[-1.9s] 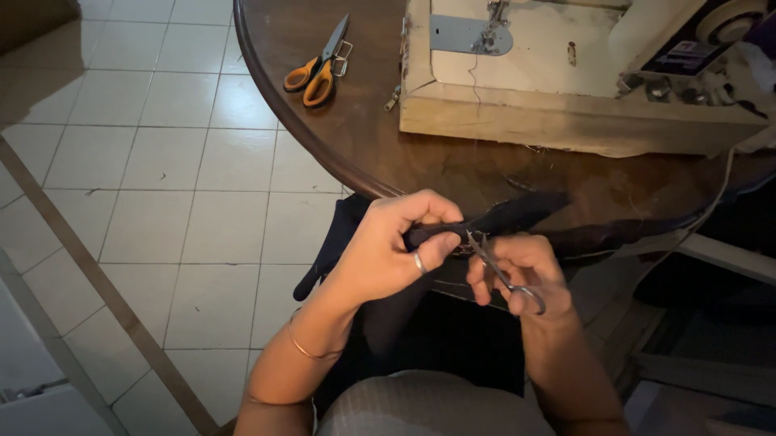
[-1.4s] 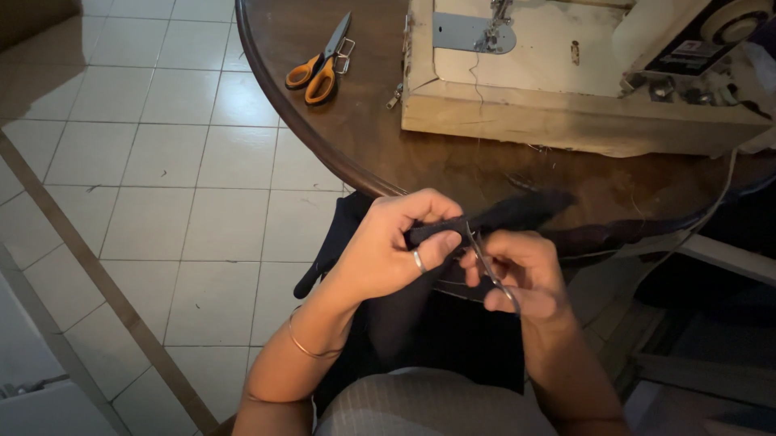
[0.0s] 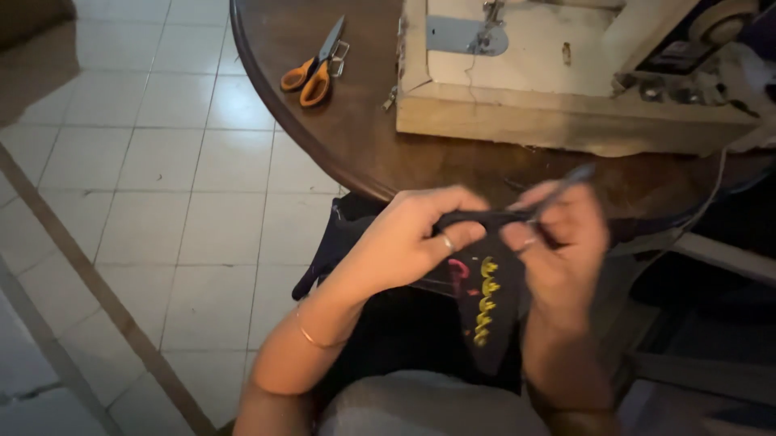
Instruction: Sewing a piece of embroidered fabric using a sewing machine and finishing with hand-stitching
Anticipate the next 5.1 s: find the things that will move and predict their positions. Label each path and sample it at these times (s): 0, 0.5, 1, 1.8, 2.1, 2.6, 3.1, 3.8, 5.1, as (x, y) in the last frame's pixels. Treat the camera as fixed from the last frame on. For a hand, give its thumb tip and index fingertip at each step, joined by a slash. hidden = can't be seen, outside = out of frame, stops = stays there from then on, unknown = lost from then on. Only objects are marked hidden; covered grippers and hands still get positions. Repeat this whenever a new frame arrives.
dark embroidered fabric piece: (483, 272) (467, 284) (467, 289) (462, 290) (461, 286) (448, 261) (443, 263) (438, 259) (423, 262)
small silver scissors: (552, 197) (531, 278) (531, 274) (525, 272) (574, 214) (516, 162) hidden hidden hidden
left hand: (479, 233)/(484, 217) (473, 226)/(484, 217) (479, 229)/(497, 219) (483, 234)/(500, 230) (476, 229)/(487, 225) (453, 199)/(448, 211) (456, 210)/(459, 212) (457, 215)/(464, 208) (445, 222)/(438, 223)
right hand: (508, 225)/(534, 207) (522, 311)/(521, 284) (529, 309)/(513, 276) (520, 306)/(511, 271) (550, 238)/(559, 219) (519, 163)/(514, 154) (501, 172)/(493, 178) (498, 192)/(484, 190) (506, 151)/(501, 158)

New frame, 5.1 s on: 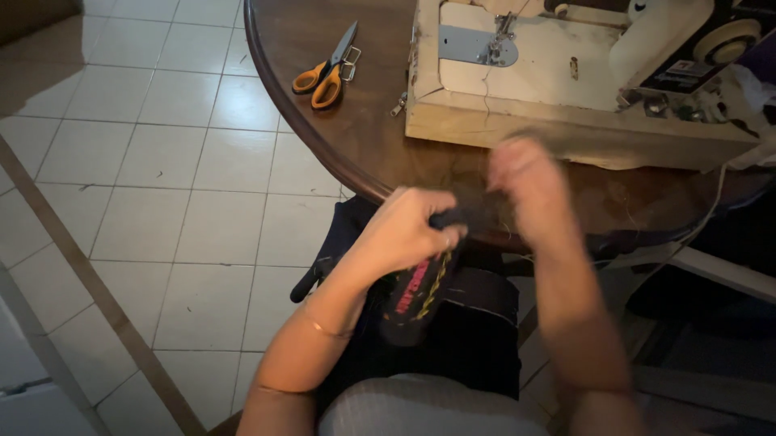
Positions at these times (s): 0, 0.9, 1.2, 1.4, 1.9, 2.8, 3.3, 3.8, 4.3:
dark embroidered fabric piece: (430, 266) (431, 252) (437, 252) (439, 251) (437, 250) (427, 271) (425, 274) (427, 285) (427, 289)
small silver scissors: hidden (526, 180) (533, 179) (530, 179) (545, 182) (543, 248) (523, 257) (516, 263) (512, 264)
left hand: (455, 228)/(448, 229) (449, 223)/(442, 222) (452, 224)/(444, 224) (455, 222)/(446, 224) (453, 224)/(439, 227) (466, 225)/(469, 214) (471, 232)/(479, 219) (483, 242)/(471, 227) (488, 249)/(479, 230)
right hand: (517, 161)/(512, 168) (534, 191)/(537, 183) (537, 193)/(536, 176) (538, 200)/(537, 169) (538, 206)/(546, 176) (531, 262)/(530, 241) (524, 285)/(531, 251) (524, 285)/(527, 258) (521, 282)/(520, 260)

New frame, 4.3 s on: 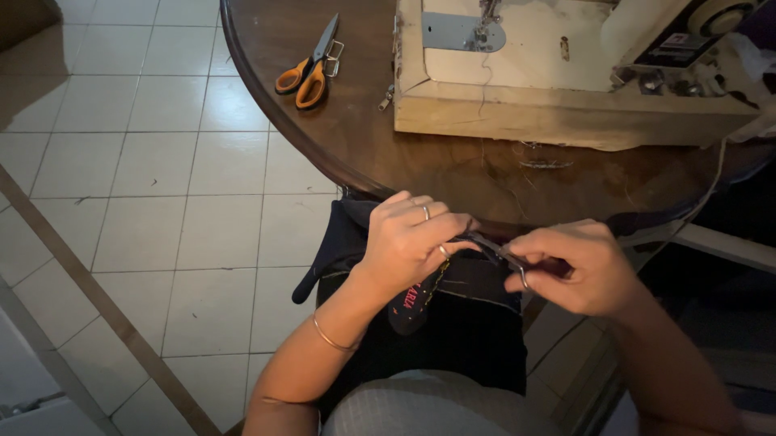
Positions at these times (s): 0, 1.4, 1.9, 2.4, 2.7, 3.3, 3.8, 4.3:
dark embroidered fabric piece: (418, 288) (403, 294) (447, 272) (438, 266) (436, 265) (410, 248) (434, 254) (442, 261)
small silver scissors: (504, 257) (544, 173) stops
left hand: (478, 245)/(468, 224) (469, 231)/(451, 226) (470, 237)/(464, 225) (458, 228)/(455, 220) (459, 232)/(453, 223) (422, 220)/(401, 221) (440, 224)/(439, 220) (445, 229)/(446, 216)
right hand: (515, 273)/(513, 252) (481, 221)/(472, 219) (494, 213)/(493, 225) (564, 201)/(560, 206) (538, 185)/(530, 187) (602, 136)/(607, 143) (599, 128)/(603, 112) (459, 223)/(463, 224)

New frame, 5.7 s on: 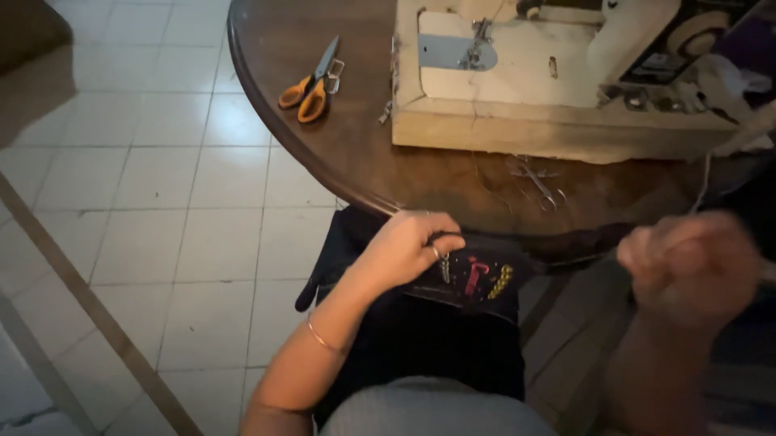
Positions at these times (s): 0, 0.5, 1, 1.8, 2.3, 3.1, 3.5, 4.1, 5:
dark embroidered fabric piece: (470, 266) (423, 249) (434, 254) (446, 256) (455, 262) (441, 260) (417, 255) (398, 262) (457, 256)
left hand: (463, 240)/(456, 239) (410, 231)/(403, 238) (413, 237)/(407, 216) (441, 234)/(435, 241) (448, 252)/(452, 246) (400, 251)/(399, 245) (372, 234)/(381, 223) (409, 217)/(398, 212) (460, 226)/(457, 218)
right hand: (682, 254)/(673, 250) outside/(766, 213) unknown

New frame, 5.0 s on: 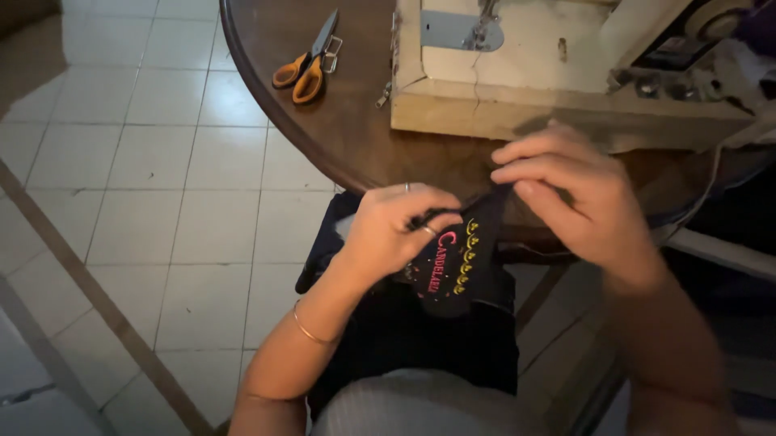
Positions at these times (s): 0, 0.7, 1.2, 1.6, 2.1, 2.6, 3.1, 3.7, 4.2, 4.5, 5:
dark embroidered fabric piece: (456, 248) (448, 240) (445, 238) (442, 242) (440, 238) (434, 252) (461, 252) (475, 229) (437, 243) (433, 276) (439, 268)
left hand: (460, 217)/(457, 208) (451, 216)/(455, 213) (447, 220)/(447, 211) (448, 220)/(449, 212) (445, 221)/(442, 211) (443, 210)/(441, 207) (412, 228)/(412, 226) (378, 235)/(397, 227) (427, 214)/(430, 209) (436, 217)/(439, 216) (440, 221)/(446, 221)
right hand: (512, 179)/(493, 181) (507, 176)/(506, 180) (558, 117)/(545, 109) (480, 183)/(475, 184) (544, 116)/(548, 138) (476, 205)/(457, 176) (510, 183)/(509, 193) (590, 157)/(578, 156) (473, 204)/(473, 191) (448, 212)/(451, 212) (483, 200)/(486, 207)

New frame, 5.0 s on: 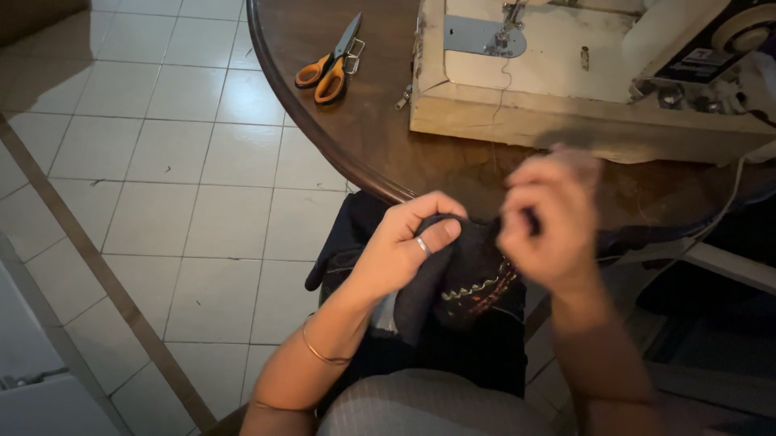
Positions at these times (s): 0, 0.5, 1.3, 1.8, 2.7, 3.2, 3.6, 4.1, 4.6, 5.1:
dark embroidered fabric piece: (458, 269) (462, 265) (460, 262) (470, 253) (451, 255) (450, 244) (460, 236) (464, 239) (496, 239) (538, 213)
plain dark navy garment: (346, 233) (346, 233) (346, 233) (346, 233) (346, 233) (346, 233) (346, 233) (346, 233) (366, 241) (344, 283)
left hand: (462, 222)/(468, 223) (470, 233)/(465, 219) (455, 229)/(443, 217) (465, 230)/(438, 216) (451, 227)/(421, 229) (439, 203)/(436, 177) (458, 194)/(455, 190) (465, 193)/(477, 190) (343, 227)/(340, 226) (390, 248)/(409, 243)
right hand: (506, 202)/(509, 210) (492, 223)/(481, 226) (567, 140)/(563, 146) (502, 196)/(493, 197) (498, 223)/(493, 217) (486, 203)/(479, 211) (476, 199)/(486, 152) (486, 190)/(503, 183) (544, 184)/(565, 177) (648, 126)/(663, 117)

